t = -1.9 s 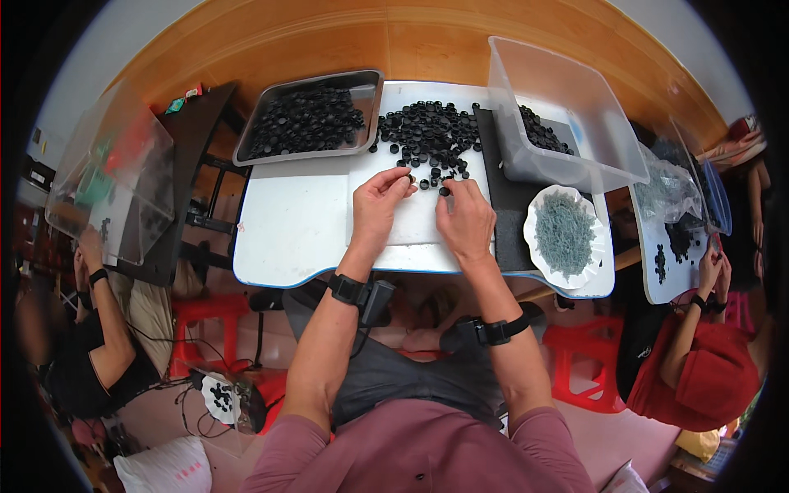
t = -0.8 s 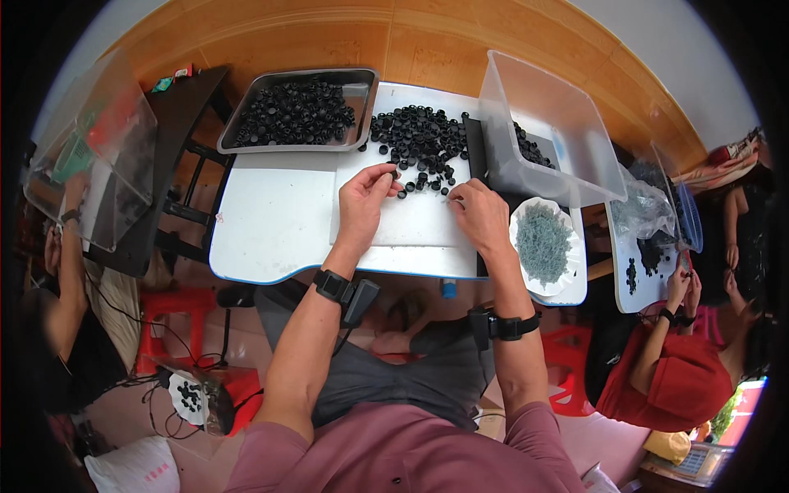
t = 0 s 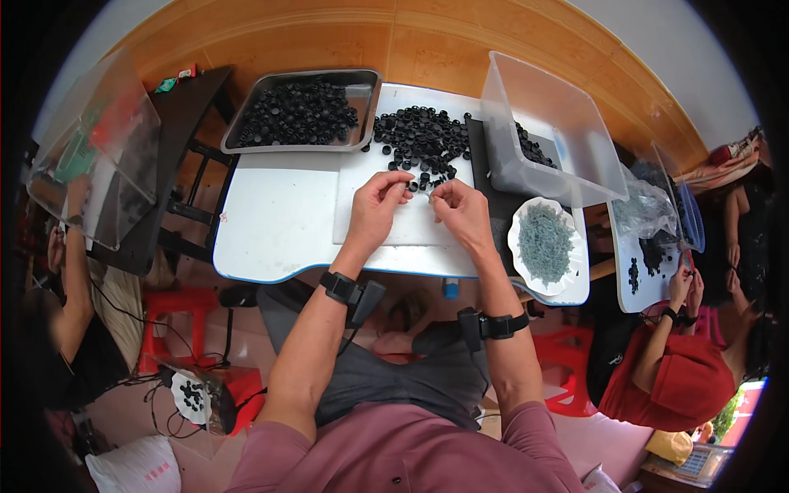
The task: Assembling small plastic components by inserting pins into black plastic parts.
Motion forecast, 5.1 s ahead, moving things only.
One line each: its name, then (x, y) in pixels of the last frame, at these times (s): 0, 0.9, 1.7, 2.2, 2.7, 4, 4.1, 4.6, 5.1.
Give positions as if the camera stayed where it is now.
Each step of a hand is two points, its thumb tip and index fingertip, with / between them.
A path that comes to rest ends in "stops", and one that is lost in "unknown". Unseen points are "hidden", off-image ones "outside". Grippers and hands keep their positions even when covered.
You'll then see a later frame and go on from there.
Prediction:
black plastic wheel: (408, 185) (412, 200) (407, 201) (412, 202) (403, 202) (414, 201) stops
left hand: (404, 184)/(412, 178) (418, 205)/(420, 194) (422, 203)/(420, 200) (423, 206)/(421, 195) (413, 208)/(410, 195) stops
right hand: (436, 201)/(434, 198) (433, 195)/(433, 193) (430, 200)/(428, 196) (447, 193)/(446, 192) (441, 194)/(442, 191) (421, 209)/(422, 202) stops

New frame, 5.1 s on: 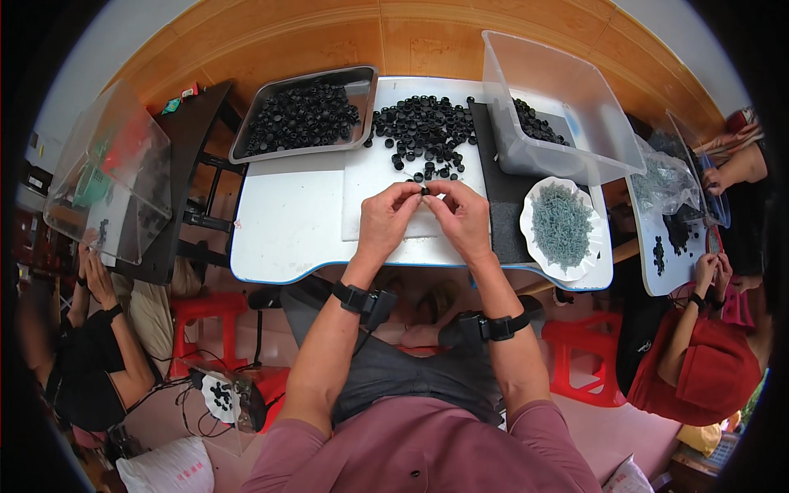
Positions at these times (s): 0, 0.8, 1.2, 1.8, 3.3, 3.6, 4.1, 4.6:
black plastic wheel: (424, 191) (425, 192) (441, 182) (424, 188) (421, 194) stops
black plastic wheel: (418, 176) (418, 176) (418, 176) (416, 187) (414, 194) stops

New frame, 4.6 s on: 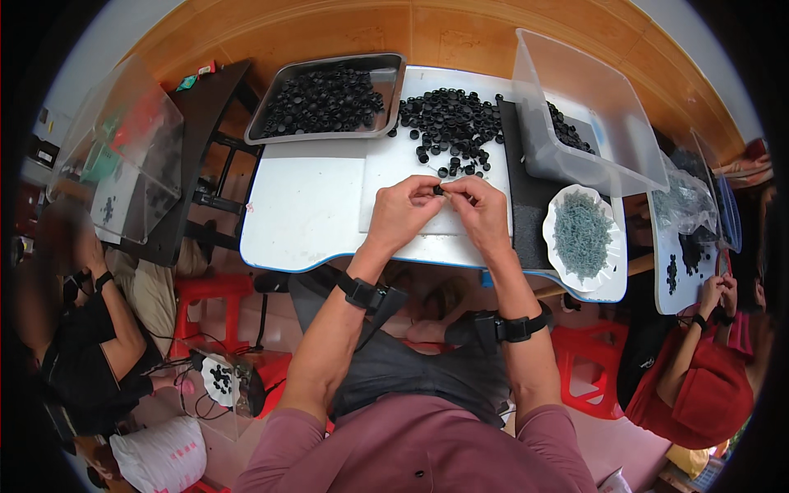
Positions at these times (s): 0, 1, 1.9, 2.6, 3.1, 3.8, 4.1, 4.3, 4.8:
black plastic wheel: hidden hidden hidden (432, 181) (437, 181) (444, 181) stops
left hand: (440, 198)/(436, 183) (444, 196)/(438, 185) (443, 183)/(442, 166) (437, 189)/(436, 175) (455, 173)/(459, 160) (447, 187)/(442, 178) (447, 192)/(443, 179) stops
right hand: (450, 195)/(445, 186) (469, 186)/(464, 179) (481, 181)/(480, 176) (474, 180)/(478, 179) (486, 178)/(487, 175) (463, 186)/(464, 179) stops

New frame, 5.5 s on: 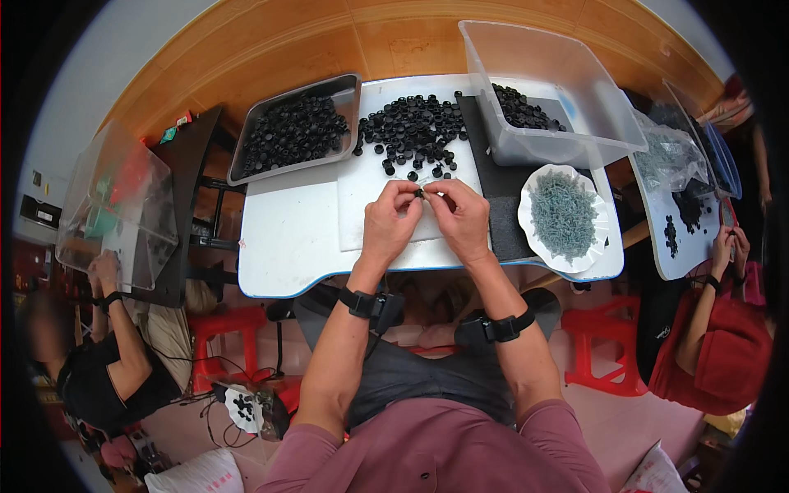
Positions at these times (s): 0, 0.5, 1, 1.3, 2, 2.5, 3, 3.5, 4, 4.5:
black plastic wheel: (418, 194) (420, 195) (417, 193) (419, 192) (423, 196) (422, 191) (424, 191) (423, 188) (437, 178) (422, 189)
black plastic wheel: (412, 176) (412, 176) (412, 176) (412, 176) (412, 176) (412, 176) (412, 176) (412, 176) (412, 176) (406, 195)
left hand: (419, 200)/(413, 188) (419, 201)/(413, 189) (419, 200)/(413, 190) (419, 200)/(412, 189) (427, 203)/(421, 189) (421, 198)/(418, 190) (417, 197)/(421, 187) (419, 199)/(420, 190) (390, 199)/(384, 181) (416, 199)/(407, 187)

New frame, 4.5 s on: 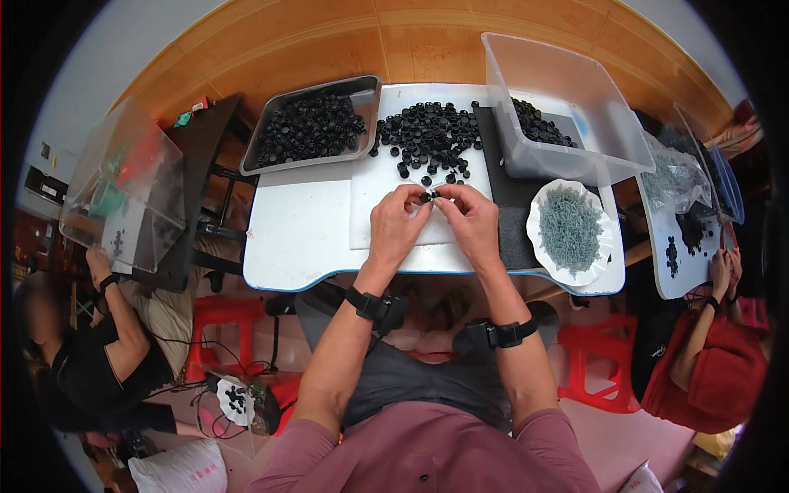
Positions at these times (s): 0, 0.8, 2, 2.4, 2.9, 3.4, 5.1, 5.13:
left hand: (428, 203)/(421, 191) (428, 208)/(425, 191) (430, 210)/(425, 196) (428, 210)/(424, 196) (427, 212)/(425, 199) (426, 212)/(424, 195) (352, 136)/(344, 111) (364, 143)/(359, 123)
right hand: (437, 201)/(440, 191) (438, 204)/(438, 193) (437, 204)/(435, 196) (436, 205)/(433, 200) (439, 207)/(435, 201) (433, 208)/(430, 201) (463, 188)/(459, 181) (463, 188)/(460, 181)

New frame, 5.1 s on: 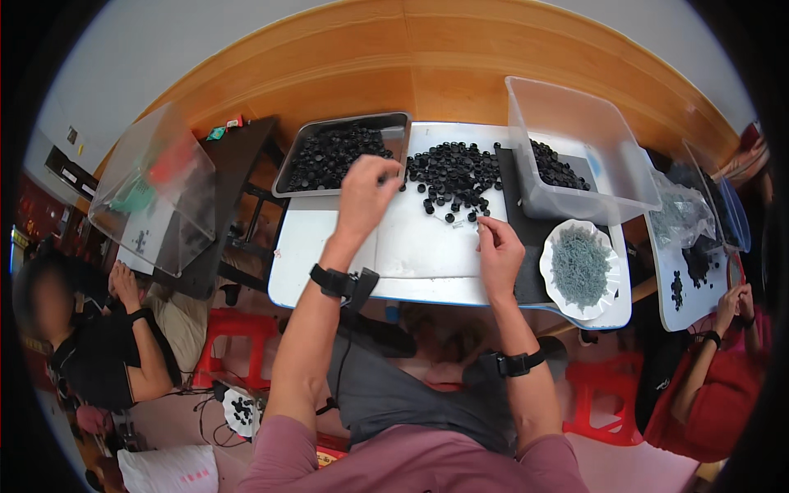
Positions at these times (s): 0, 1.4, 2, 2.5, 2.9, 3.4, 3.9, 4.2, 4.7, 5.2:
black plastic wheel: hidden hidden (439, 210) (427, 222) (420, 212) (429, 213) (440, 228) (444, 231) stops
small grey-green pin: hidden hidden hidden (460, 225) (458, 226) (455, 227) (453, 229) (450, 230) (449, 229) (443, 233)
left hand: (394, 178)/(391, 159) (455, 208)/(453, 202) (442, 216)/(443, 208) (429, 224)/(430, 214) (419, 214)/(422, 206) (421, 216)/(428, 208) (436, 229)/(440, 221) (440, 234)/(443, 226) stops
right hand: (483, 226)/(480, 219) (481, 227)/(478, 220) (463, 235)/(465, 226) (466, 226)/(466, 221) (446, 218)/(446, 217) (452, 218)/(454, 217) (457, 230)/(455, 222) (457, 229)/(454, 225) (453, 230)/(452, 226) (445, 236)/(447, 229)

